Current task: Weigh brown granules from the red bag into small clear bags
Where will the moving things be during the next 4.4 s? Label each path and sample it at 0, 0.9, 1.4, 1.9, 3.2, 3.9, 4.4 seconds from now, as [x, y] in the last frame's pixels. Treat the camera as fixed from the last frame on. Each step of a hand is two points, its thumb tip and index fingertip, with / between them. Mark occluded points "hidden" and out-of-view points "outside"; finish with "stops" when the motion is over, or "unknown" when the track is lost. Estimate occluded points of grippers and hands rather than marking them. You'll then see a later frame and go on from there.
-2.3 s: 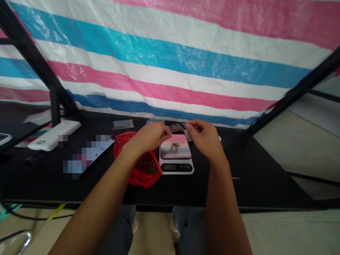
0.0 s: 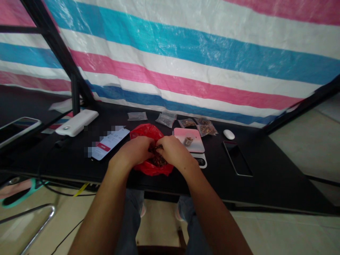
left hand: [149, 154]/[154, 152] [155, 153]/[160, 147] [162, 161]/[167, 158] [163, 160]/[169, 157] [152, 151]/[160, 149] [153, 149]/[158, 149] [159, 148]/[164, 148]
right hand: [159, 149]/[156, 150] [167, 146]/[162, 147] [190, 133]/[187, 132] [188, 134]/[185, 131] [160, 151]/[156, 153] [190, 134]/[187, 134] [188, 135]/[186, 135]

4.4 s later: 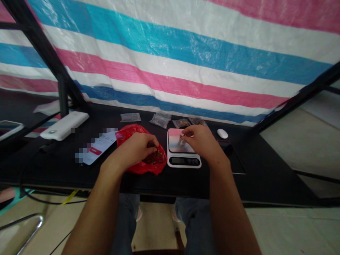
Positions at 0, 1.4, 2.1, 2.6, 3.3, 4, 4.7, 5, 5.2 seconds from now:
left hand: [153, 149]/[159, 150] [185, 135]/[190, 137] [183, 134]/[191, 134] [182, 134]/[191, 133] [172, 142]/[178, 138] [178, 130]/[181, 127] [153, 141]/[161, 141] [149, 146]/[156, 148] [154, 132]/[163, 133]
right hand: [183, 136]/[180, 136] [189, 137]/[187, 140] [190, 135]/[186, 136] [192, 134]/[185, 137] [192, 132]/[184, 128] [191, 131]/[186, 128] [192, 131]/[186, 129] stops

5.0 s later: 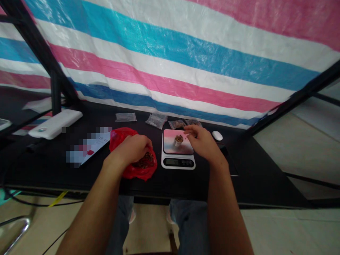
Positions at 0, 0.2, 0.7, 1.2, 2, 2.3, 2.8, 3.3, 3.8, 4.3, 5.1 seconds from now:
small clear measuring cup: [178, 141] [178, 141] [178, 141] [178, 141] [178, 140] [177, 140] [174, 139] [173, 139] [174, 135] [173, 129] [182, 145]
small clear zip bag: [156, 121] [156, 121] [161, 121] [160, 127] [168, 138] [167, 140] [166, 140] [166, 139] [167, 137] [165, 134] [160, 133]
left hand: [144, 146]/[151, 149] [148, 133]/[158, 134] [158, 128]/[165, 121] [161, 132]/[165, 125] [168, 143]/[172, 135] [170, 145]/[174, 139] [173, 145]/[173, 139] [174, 142]/[174, 136] [173, 142]/[174, 132] [171, 141]/[172, 122] [166, 137]/[165, 122]
right hand: [190, 136]/[182, 129] [189, 134]/[182, 128] [190, 133]/[184, 129] [181, 146]/[181, 137] [177, 144]/[173, 139] [176, 144]/[171, 141] [174, 144]/[171, 139] [174, 140]/[170, 138] [174, 136]/[171, 130] [173, 134]/[171, 123] [174, 149]/[174, 147]

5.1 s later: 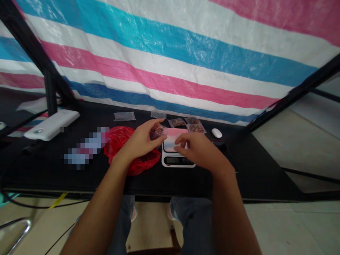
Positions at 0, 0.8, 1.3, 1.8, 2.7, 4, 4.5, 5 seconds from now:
red plastic bag of granules: [129, 150] [129, 150] [129, 150] [129, 152] [132, 144] stops
small clear zip bag: [159, 132] [159, 136] [148, 124] [142, 130] hidden hidden hidden hidden
left hand: [165, 136]/[165, 121] [167, 141]/[168, 125] [152, 125]/[152, 119] [122, 139]/[121, 132] [115, 113]/[126, 111] [130, 154]/[134, 153] [133, 155]/[137, 155] [134, 154]/[137, 155]
right hand: [175, 148]/[174, 146] [168, 133]/[163, 138] [147, 156]/[140, 162] [139, 162]/[147, 162] [145, 146]/[137, 150] [140, 149]/[136, 153] [152, 141]/[146, 143] [181, 135]/[178, 135]

